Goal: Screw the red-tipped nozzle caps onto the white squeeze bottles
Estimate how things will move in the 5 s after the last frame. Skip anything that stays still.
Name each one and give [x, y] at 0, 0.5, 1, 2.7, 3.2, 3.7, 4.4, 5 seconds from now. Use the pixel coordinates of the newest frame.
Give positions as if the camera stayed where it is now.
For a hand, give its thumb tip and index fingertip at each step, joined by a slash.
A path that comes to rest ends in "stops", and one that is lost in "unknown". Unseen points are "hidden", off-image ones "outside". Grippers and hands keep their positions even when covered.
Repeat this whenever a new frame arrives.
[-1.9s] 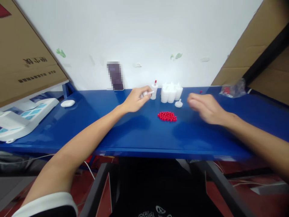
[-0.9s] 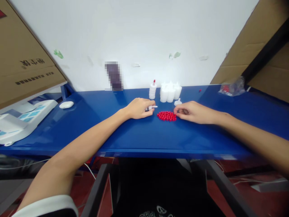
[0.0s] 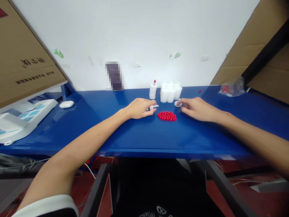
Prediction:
white nozzle cap: [153, 107] [155, 106] [168, 114] hidden hidden hidden [162, 105] [153, 108]
left hand: [155, 110]/[154, 108] [160, 110]/[159, 104] [173, 120]/[175, 105] [156, 106]/[151, 112] [156, 107]/[151, 112] [154, 105]/[157, 105] [159, 106]/[161, 106] [156, 109]/[154, 111]
right hand: [181, 109]/[177, 108] [181, 108]/[176, 107] [176, 114]/[173, 113] unknown

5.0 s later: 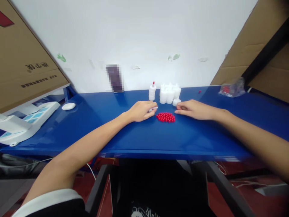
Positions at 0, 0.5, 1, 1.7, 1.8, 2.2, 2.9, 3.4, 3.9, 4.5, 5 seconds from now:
white nozzle cap: [152, 109] [152, 110] [152, 110] [152, 110] [152, 110] [154, 108] [155, 107] [150, 106] [149, 106] [154, 110] [161, 114]
left hand: [156, 110]/[154, 112] [156, 110]/[154, 113] [156, 110]/[154, 113] [156, 111]/[154, 113] [156, 111]/[154, 113] [158, 109]/[158, 109] [159, 106]/[161, 97] [152, 105]/[151, 107] [152, 105]/[150, 109] [161, 108]/[155, 113] [165, 116]/[163, 117]
right hand: [174, 112]/[184, 113] [175, 113]/[184, 114] [179, 116]/[181, 115] [175, 115]/[179, 117] [175, 115]/[179, 117] [171, 112]/[176, 116] [179, 98]/[184, 105] [183, 94]/[184, 102] [181, 94]/[182, 101] [166, 116]/[166, 113] [166, 118]/[169, 119]

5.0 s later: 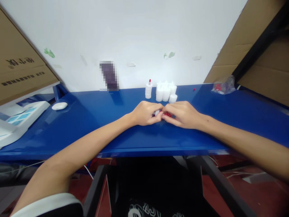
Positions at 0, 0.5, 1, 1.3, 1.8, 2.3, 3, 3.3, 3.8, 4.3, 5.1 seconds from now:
white nozzle cap: [157, 112] [160, 112] [159, 113] [161, 112] [148, 105] [148, 108] stops
left hand: [161, 113]/[159, 115] [163, 115]/[164, 111] [165, 118]/[162, 113] [166, 119]/[163, 112] [152, 105]/[150, 105] [153, 108]/[148, 110] [152, 113]/[146, 111] stops
right hand: [162, 116]/[165, 116] [164, 115]/[166, 116] [165, 115]/[168, 118] [165, 114]/[170, 118] [169, 106]/[178, 112] [170, 108]/[178, 112] [174, 113]/[176, 113] [175, 116]/[179, 115] [175, 117]/[180, 117] [175, 118]/[180, 118] [175, 118]/[178, 119]

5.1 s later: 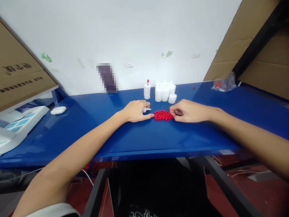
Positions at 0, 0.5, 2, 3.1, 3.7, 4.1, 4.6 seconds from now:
white nozzle cap: [145, 110] [146, 110] [156, 107] [152, 109] [162, 104] [167, 106] [165, 106]
left hand: [154, 115]/[146, 112] [157, 117]/[147, 113] [157, 111]/[157, 108] [155, 108]/[157, 109] [157, 108]/[162, 104] [161, 107]/[161, 106] [160, 110]/[159, 112]
right hand: [176, 118]/[179, 119] [177, 119]/[179, 121] [167, 110]/[169, 109] [178, 86]/[177, 86] [174, 93]/[170, 88] [164, 110]/[162, 105] [164, 109]/[159, 106]

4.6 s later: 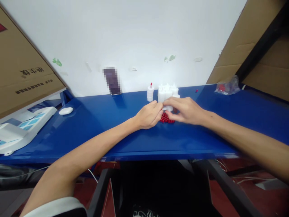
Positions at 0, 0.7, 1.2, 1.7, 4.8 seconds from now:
white nozzle cap: [168, 108] [180, 89] [176, 91] [177, 93] hidden
white squeeze bottle with red tip: [150, 93] [150, 93] [150, 93] [150, 93] [145, 101]
left hand: [163, 112]/[162, 114] [149, 113]/[143, 117] [153, 115]/[153, 115] [158, 117]/[157, 117] unknown
right hand: [167, 111]/[162, 108] [179, 88]/[177, 88] [177, 91]/[174, 91] [181, 92]/[177, 90] [145, 98]/[147, 99]

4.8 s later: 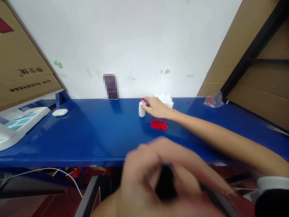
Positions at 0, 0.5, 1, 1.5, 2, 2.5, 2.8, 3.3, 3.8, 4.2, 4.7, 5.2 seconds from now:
white squeeze bottle with red tip: [142, 108] [142, 111] [145, 111] [147, 113] [149, 113] [136, 105] [136, 108] [141, 109] [144, 113] [146, 114] [150, 113] [147, 112]
left hand: [194, 195]/[183, 178] [132, 93]/[136, 102] [145, 101]/[146, 113] [150, 106]/[147, 117] [150, 106]/[151, 117] [135, 98]/[138, 107] [137, 99]/[140, 106] [143, 101]/[143, 111] [150, 109]/[145, 117] [152, 110]/[148, 118] [158, 107]/[152, 116] [151, 107]/[150, 113]
right hand: [142, 105]/[144, 107] [141, 104]/[143, 106] [144, 107]/[147, 111] [150, 112]/[152, 117] [150, 112]/[160, 116] [165, 104]/[175, 108] [167, 117]/[170, 119] [168, 123]/[177, 126] [172, 128]/[176, 126] [163, 117]/[167, 121] [157, 112]/[160, 117] [163, 111]/[164, 114]

